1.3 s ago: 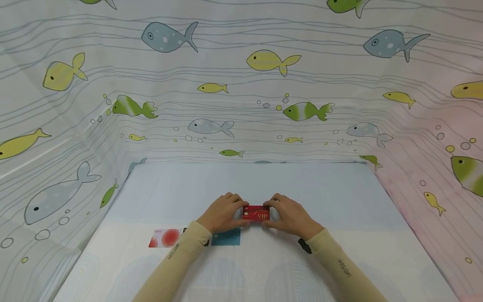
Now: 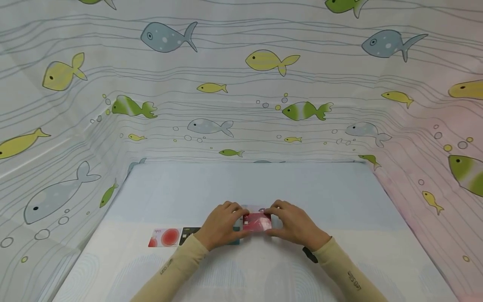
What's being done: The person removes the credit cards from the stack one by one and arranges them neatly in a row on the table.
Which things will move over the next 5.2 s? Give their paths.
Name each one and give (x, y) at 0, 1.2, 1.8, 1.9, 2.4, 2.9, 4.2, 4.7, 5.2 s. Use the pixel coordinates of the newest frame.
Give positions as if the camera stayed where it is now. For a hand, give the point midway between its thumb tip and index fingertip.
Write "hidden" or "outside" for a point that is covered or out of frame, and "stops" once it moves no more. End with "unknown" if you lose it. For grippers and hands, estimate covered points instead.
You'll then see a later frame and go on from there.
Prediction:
red VIP card: (257, 221) (255, 234) stops
left hand: (245, 225) (242, 234) (243, 235) (243, 235) (243, 235) (241, 231) (239, 214) stops
right hand: (261, 226) (259, 238) (259, 238) (259, 238) (260, 238) (260, 234) (262, 216) (258, 215) (258, 215)

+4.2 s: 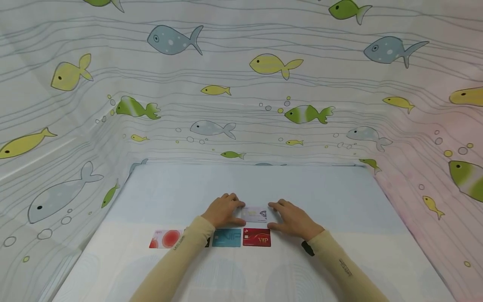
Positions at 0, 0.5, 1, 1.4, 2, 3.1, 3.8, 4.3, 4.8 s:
pale lilac card: (254, 215) (254, 215) (255, 214) (254, 214) (254, 213) (257, 211) (258, 211) (259, 214) (265, 219)
left hand: (241, 215) (241, 216) (242, 216) (242, 216) (242, 216) (243, 213) (246, 212) (247, 215) (254, 221)
right hand: (264, 218) (260, 217) (260, 217) (259, 217) (259, 217) (260, 214) (262, 214) (265, 217) (272, 224)

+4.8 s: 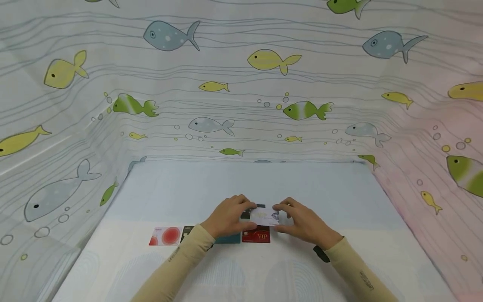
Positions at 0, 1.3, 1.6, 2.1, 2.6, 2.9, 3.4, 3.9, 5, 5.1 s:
pale lilac card: (264, 216) (286, 229) (286, 232) (285, 236) stops
left hand: (253, 218) (274, 230) (273, 234) (273, 237) (273, 236) (273, 237) (273, 237) (273, 237) (251, 216) (248, 215)
right hand: (270, 221) (292, 233) (292, 236) (291, 239) (291, 239) (291, 240) (291, 240) (290, 239) (287, 228) (286, 227)

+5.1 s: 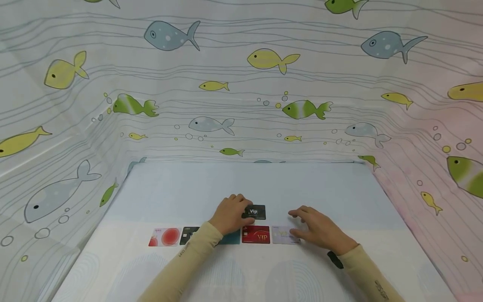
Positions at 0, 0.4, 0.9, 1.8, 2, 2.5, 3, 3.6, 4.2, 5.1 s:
black VIP card: (254, 212) (254, 212) (254, 212) (253, 211) (253, 210) (253, 210) (254, 209) (257, 207) (264, 209) (276, 211)
left hand: (249, 213) (241, 212) (241, 212) (241, 213) (241, 213) (241, 213) (242, 211) (246, 210) (251, 213) (263, 213)
right hand: (286, 225) (280, 220) (267, 214) (258, 214) (257, 215) (257, 215) (257, 214) (259, 213) (265, 215) (279, 215)

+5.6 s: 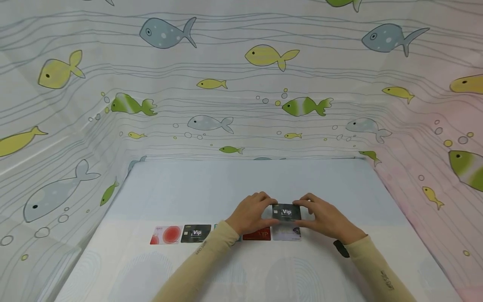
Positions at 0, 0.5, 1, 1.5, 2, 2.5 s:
black VIP card: (286, 211) (300, 213) (310, 218) (315, 227) (316, 230) (316, 230)
left hand: (273, 214) (287, 216) (297, 221) (302, 228) stops
right hand: (290, 216) (303, 217) (314, 222) (319, 229) (320, 232) (320, 233)

